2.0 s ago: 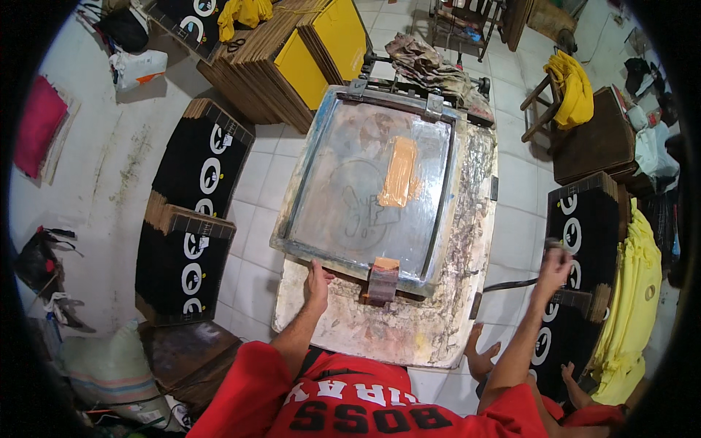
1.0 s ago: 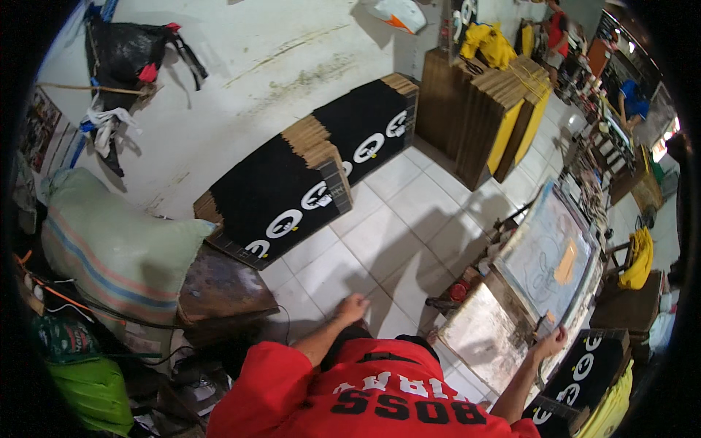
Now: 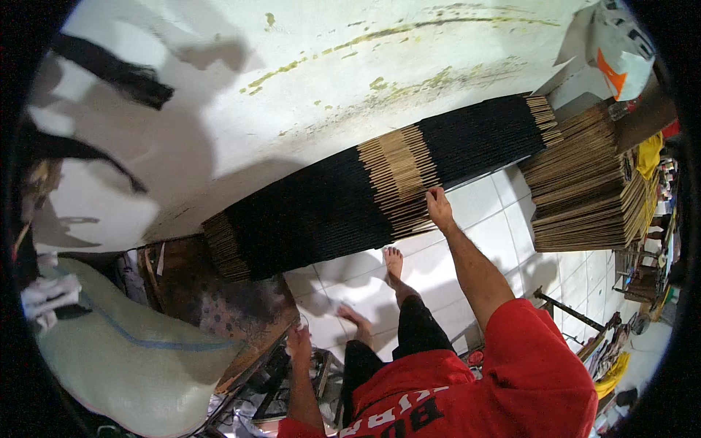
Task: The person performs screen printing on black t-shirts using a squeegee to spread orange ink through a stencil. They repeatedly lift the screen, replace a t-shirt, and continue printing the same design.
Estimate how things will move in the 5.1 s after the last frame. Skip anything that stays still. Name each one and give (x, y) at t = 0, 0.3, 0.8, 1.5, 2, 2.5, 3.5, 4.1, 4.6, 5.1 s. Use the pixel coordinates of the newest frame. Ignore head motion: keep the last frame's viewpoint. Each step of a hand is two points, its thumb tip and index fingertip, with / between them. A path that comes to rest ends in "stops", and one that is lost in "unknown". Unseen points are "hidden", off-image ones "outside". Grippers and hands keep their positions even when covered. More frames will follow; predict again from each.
bundle of boards with black t-shirts: (337, 242) (335, 253) (335, 287) (347, 299) (372, 316) (428, 335) (461, 317) (471, 342) (411, 399) (400, 397)
left hand: (303, 325)/(300, 324) (259, 287)/(265, 290) (216, 283)/(229, 285) (219, 288)/(227, 296) (252, 311)/(253, 319) (331, 336)/(326, 339) (368, 330)/(368, 341) (385, 365)/(384, 374) (389, 377)/(383, 384) (381, 386)/(373, 393)
right hand: (426, 193)/(430, 189) (429, 204)/(435, 207) (437, 235)/(436, 236) (437, 257)/(440, 261) (466, 299)/(464, 296) (516, 327)/(515, 333) (425, 359)/(440, 367) (425, 386)/(437, 386) (414, 394)/(429, 398) (398, 397)/(407, 399)

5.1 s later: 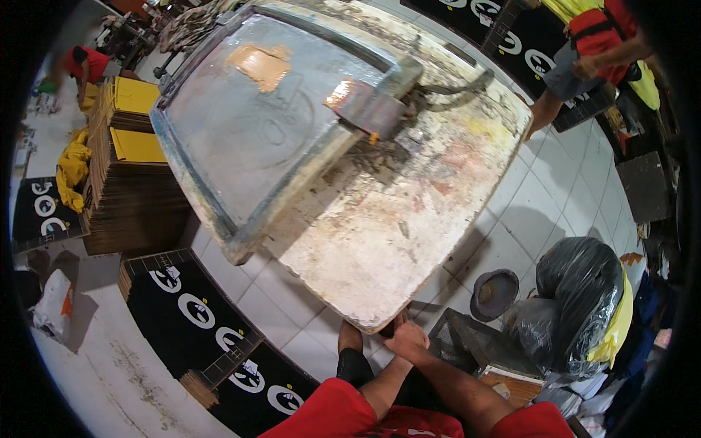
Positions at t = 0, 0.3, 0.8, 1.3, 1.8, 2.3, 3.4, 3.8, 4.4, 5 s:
bundle of boards with black t-shirts: (392, 324) (331, 295) (351, 314) (412, 328) (412, 328) (412, 328) (412, 328) hidden hidden hidden
white jar of orange ink: hidden hidden hidden hidden hidden hidden hidden hidden (356, 138) (367, 119)
blue spatula: hidden hidden hidden hidden hidden hidden hidden hidden (366, 150) (405, 66)
left hand: (402, 328)/(415, 335) (331, 309)/(335, 309) (316, 254)/(313, 248) (294, 283)/(288, 285) (310, 289)/(316, 297) (365, 192)/(347, 192) (363, 213)/(363, 213) (397, 266)/(399, 268) (544, 260)/(542, 266) (548, 197)/(540, 207)
right hand: (382, 338)/(395, 311) (392, 341)/(411, 309) (400, 350)/(418, 323) (456, 307)/(464, 297) (519, 261)/(521, 262) (530, 200)/(533, 201) (516, 109)/(517, 110) (511, 132)/(511, 133) (411, 127)/(405, 126) (378, 122)/(361, 108)

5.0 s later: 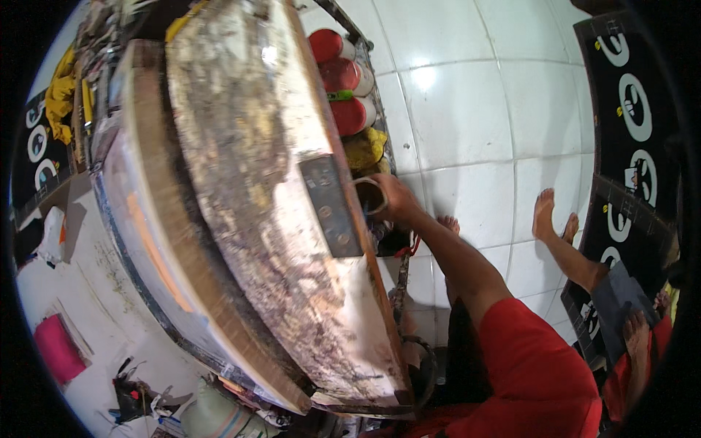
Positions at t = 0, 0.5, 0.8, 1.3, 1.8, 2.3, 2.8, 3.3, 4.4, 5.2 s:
white jar of orange ink: (369, 196) (525, 368) outside (197, 406) (177, 355) (164, 326) (162, 315) (245, 429) (357, 194) hidden
blue spatula: (409, 280) (549, 416) outside outside (187, 430) (175, 374) (180, 380) outside (343, 189) hidden
left hand: (380, 422)/(379, 413) outside outside (211, 411)/(151, 399) (203, 370)/(143, 355) (190, 341)/(138, 334) (185, 331)/(132, 324) outside/(187, 417) (298, 408)/(293, 401) (324, 387)/(290, 376)
right hand: (374, 215)/(373, 179) (476, 435)/(581, 331) unknown

